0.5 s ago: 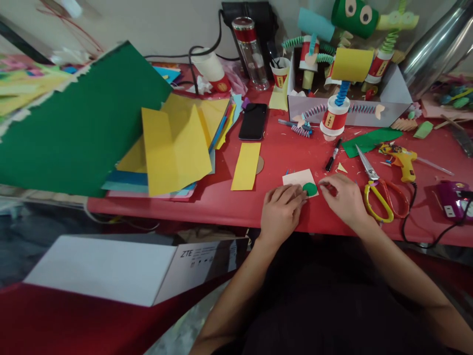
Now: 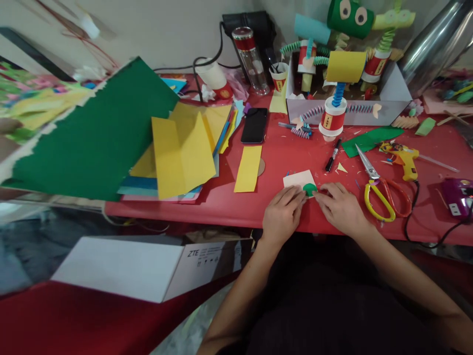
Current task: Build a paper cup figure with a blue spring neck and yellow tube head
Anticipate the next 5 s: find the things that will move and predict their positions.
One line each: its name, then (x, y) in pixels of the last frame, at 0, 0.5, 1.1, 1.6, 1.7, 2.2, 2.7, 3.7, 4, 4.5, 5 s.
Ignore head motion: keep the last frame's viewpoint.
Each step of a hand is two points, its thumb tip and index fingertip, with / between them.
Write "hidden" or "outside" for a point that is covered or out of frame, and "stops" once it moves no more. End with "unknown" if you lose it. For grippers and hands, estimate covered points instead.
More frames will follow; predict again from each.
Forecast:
black marker pen: (333, 155) (333, 155) (333, 155) (333, 155) (333, 155) (333, 155) (333, 155) (327, 162) (331, 151) (329, 162) (326, 167)
left hand: (301, 202)/(306, 193) (302, 202)/(309, 192) (301, 201)/(308, 193) (301, 202)/(309, 193) (301, 201)/(309, 192) (303, 202)/(311, 193) (308, 205)/(311, 194) (318, 211)/(312, 192) (314, 209)/(313, 193) stops
right hand: (319, 198)/(312, 194) (319, 199)/(311, 195) (319, 199)/(311, 195) (320, 199)/(311, 195) (320, 199)/(311, 195) (322, 200)/(311, 195) (333, 201)/(324, 194) (331, 160)/(327, 164) (322, 154)/(323, 150) (320, 160)/(321, 164) (314, 165)/(314, 170)

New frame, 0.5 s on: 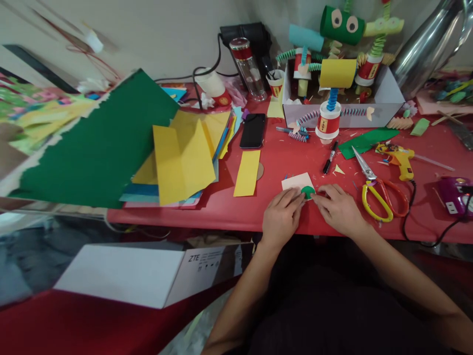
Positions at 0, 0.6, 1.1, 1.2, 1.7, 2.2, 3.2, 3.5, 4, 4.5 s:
black marker pen: (330, 158) (330, 158) (330, 158) (330, 158) (330, 158) (330, 158) (324, 164) (327, 154) (325, 164) (322, 169)
left hand: (301, 204)/(307, 194) (300, 203)/(306, 195) (300, 204)/(307, 195) (300, 203)/(307, 195) (301, 204)/(309, 195) (307, 207)/(310, 195) (317, 213)/(311, 194) (313, 210)/(312, 195) stops
right hand: (318, 201)/(310, 197) (318, 201)/(310, 197) (318, 201)/(309, 197) (319, 201)/(309, 197) (320, 202)/(310, 197) (332, 203)/(322, 196) (328, 162)/(325, 166) (318, 156)/(319, 152) (316, 163)/(318, 166) (311, 167)/(312, 172)

